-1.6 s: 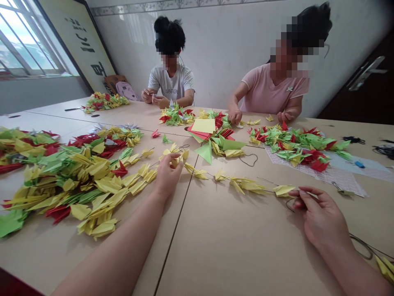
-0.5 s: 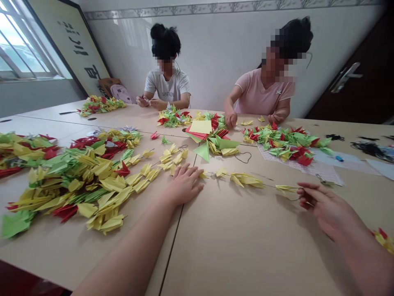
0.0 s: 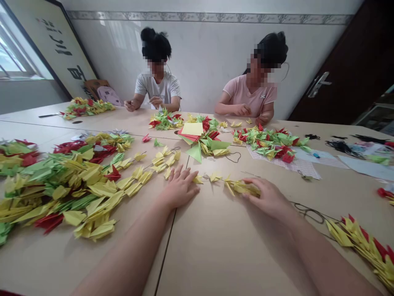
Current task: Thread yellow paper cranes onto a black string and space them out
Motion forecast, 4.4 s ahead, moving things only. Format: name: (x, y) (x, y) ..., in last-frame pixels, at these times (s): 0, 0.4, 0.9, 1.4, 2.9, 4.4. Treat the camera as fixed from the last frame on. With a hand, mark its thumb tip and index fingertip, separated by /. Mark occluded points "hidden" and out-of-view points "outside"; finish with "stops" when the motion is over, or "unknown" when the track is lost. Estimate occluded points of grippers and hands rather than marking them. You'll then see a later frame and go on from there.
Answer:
left hand: (199, 188)/(198, 172) (200, 186)/(198, 174) (198, 185)/(196, 170) (168, 160)/(171, 163) (181, 169)/(180, 166) (201, 184)/(189, 168)
right hand: (245, 192)/(243, 183) (256, 191)/(253, 192) (266, 194)/(265, 191) (272, 178)/(271, 170) (178, 207)/(177, 184) (234, 238)/(224, 240)

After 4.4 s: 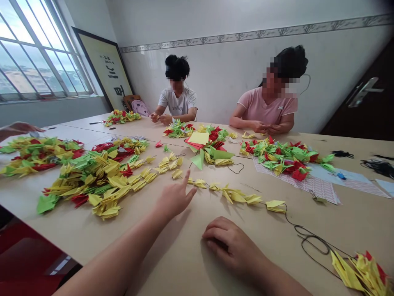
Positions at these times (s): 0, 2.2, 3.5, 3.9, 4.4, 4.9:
left hand: (194, 189)/(186, 173) (260, 194)/(247, 170) (187, 187)/(185, 176) (202, 194)/(198, 182) (213, 186)/(209, 172) (218, 195)/(211, 175)

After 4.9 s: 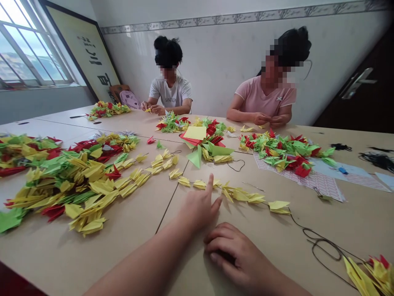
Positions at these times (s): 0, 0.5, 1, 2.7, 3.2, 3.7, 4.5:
black string of yellow paper cranes: (229, 192) (233, 192) (233, 192) (230, 186) (227, 191) (221, 190) (218, 190)
left hand: (220, 199)/(211, 176) (225, 207)/(224, 185) (226, 206)/(225, 182) (230, 204)/(228, 190) (216, 194)/(225, 192) (205, 193)/(205, 186) (174, 181)/(174, 176)

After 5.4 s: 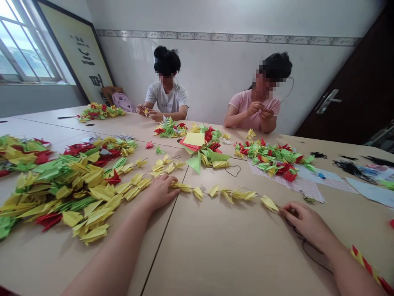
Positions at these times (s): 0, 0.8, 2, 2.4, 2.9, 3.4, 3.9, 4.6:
left hand: (179, 189)/(177, 182) (167, 185)/(169, 172) (213, 202)/(212, 186) (223, 204)/(223, 184) (236, 213)/(239, 191) (244, 215)/(245, 196) (242, 223)/(238, 200) (237, 222)/(239, 219)
right hand: (281, 208)/(283, 213) (280, 207)/(280, 208) (275, 204)/(276, 209) (273, 202)/(274, 208) (271, 202)/(272, 207) stops

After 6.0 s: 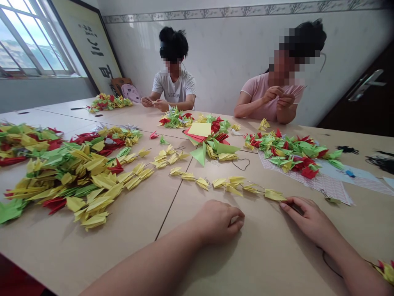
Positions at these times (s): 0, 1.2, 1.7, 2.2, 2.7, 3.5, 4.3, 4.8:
left hand: (242, 223)/(243, 221) (242, 222)/(243, 221) (241, 219)/(244, 223) (241, 222)/(243, 223) (242, 223)/(244, 223) (242, 222)/(244, 222) (242, 223)/(244, 222) (216, 188)/(209, 174)

